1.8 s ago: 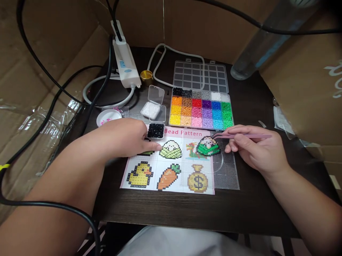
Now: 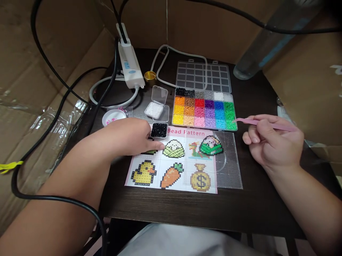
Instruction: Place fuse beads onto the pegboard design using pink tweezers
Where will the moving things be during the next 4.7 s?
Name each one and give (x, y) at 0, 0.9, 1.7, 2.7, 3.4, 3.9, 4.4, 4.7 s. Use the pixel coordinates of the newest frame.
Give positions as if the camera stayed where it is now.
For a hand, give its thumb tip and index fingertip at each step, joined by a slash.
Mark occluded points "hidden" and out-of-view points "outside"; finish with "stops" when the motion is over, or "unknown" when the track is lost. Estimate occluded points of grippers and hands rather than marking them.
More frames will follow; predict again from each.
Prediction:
pink tweezers: (265, 124) (262, 123) (258, 123) (283, 115) (266, 118) (257, 115) (254, 117) (253, 117)
left hand: (165, 147)/(143, 149) (165, 147)/(140, 150) (165, 148)/(143, 150) (161, 147)/(142, 150) (162, 146)/(140, 148) (161, 146)/(140, 145) (159, 142)/(141, 145) (158, 141)/(141, 145)
right hand: (251, 117)/(253, 121) (249, 118)/(268, 108) (248, 122)/(257, 110) (289, 96)/(270, 115) (254, 110)/(254, 113) (244, 109)/(241, 112) (239, 113)/(239, 114) (240, 112)/(238, 115)

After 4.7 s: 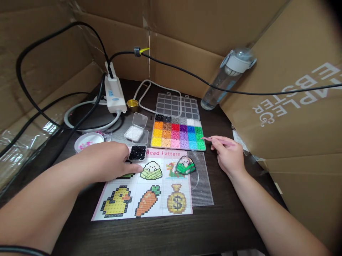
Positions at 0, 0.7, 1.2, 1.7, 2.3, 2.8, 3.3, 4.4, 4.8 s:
pink tweezers: (218, 141) (218, 141) (219, 141) (219, 141) (214, 156) (209, 167) (210, 165) (207, 168) (206, 169)
left hand: (138, 164)/(120, 170) (139, 167)/(119, 169) (140, 165)/(119, 170) (139, 167)/(120, 171) (143, 170)/(119, 170) (143, 171)/(121, 174) (142, 171)/(121, 174) (148, 170)/(123, 174) (149, 170)/(124, 174)
right hand: (208, 136)/(208, 138) (209, 137)/(208, 139) (209, 137)/(209, 138) (208, 137)/(208, 139) (209, 155)/(206, 156) (198, 168)/(197, 169) (200, 168)/(198, 168) (193, 171)/(194, 174) (193, 172)/(194, 174)

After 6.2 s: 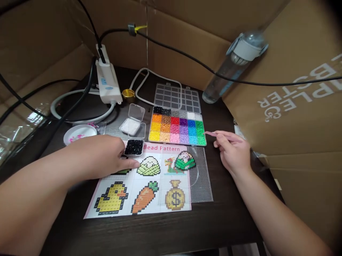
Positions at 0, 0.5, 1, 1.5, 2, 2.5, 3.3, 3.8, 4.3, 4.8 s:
pink tweezers: (222, 137) (218, 136) (218, 137) (213, 154) (207, 164) (208, 164) (219, 136) stops
right hand: (212, 131)/(213, 134) (207, 134)/(207, 133) (207, 133)/(206, 135) (204, 153)/(202, 155) (192, 168)/(193, 171) (192, 168)/(193, 171) (208, 132)/(208, 133) stops

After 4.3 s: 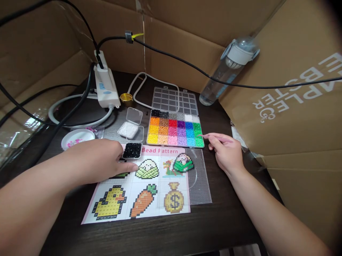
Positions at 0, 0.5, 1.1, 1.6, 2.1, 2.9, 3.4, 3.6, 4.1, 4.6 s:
pink tweezers: (215, 138) (215, 138) (215, 138) (218, 138) (216, 138) (220, 144) (208, 165) (207, 165) (205, 165) (220, 139)
right hand: (205, 136)/(204, 136) (204, 135)/(204, 135) (204, 134)/(203, 136) (206, 133)/(206, 135) (204, 135)/(204, 136) (208, 140)/(207, 143) (194, 168)/(193, 170) (193, 168)/(192, 170) (192, 169)/(191, 170) (209, 136)/(208, 138)

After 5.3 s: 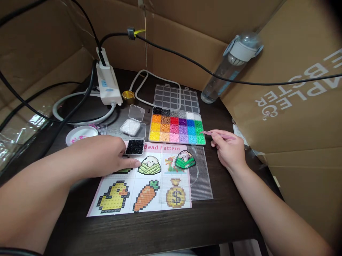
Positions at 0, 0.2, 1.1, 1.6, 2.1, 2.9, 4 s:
pink tweezers: (218, 134) (219, 134) (216, 135) (220, 135) (217, 135) (218, 135) (219, 144)
left hand: (140, 165)/(117, 164) (139, 163)/(114, 167) (141, 138)/(118, 147) (131, 116)/(117, 130) (120, 105)/(132, 111) (135, 115)/(136, 118) (136, 114)/(134, 119)
right hand: (208, 131)/(207, 132) (207, 131)/(207, 133) (206, 130)/(204, 133) (209, 131)/(207, 133) (206, 130)/(203, 131) (205, 129)/(203, 131) (204, 140)/(202, 141)

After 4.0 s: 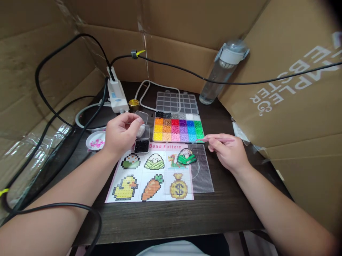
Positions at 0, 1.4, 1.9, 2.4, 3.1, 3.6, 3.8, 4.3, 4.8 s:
pink tweezers: (216, 140) (207, 157) (206, 155) (208, 153) (209, 151) (210, 152) stops
right hand: (202, 137)/(202, 139) (193, 161)/(194, 161) (195, 159)/(196, 159) (199, 155)/(197, 155) (201, 152)/(198, 151) (197, 154)/(198, 153) (196, 155)/(197, 154) stops

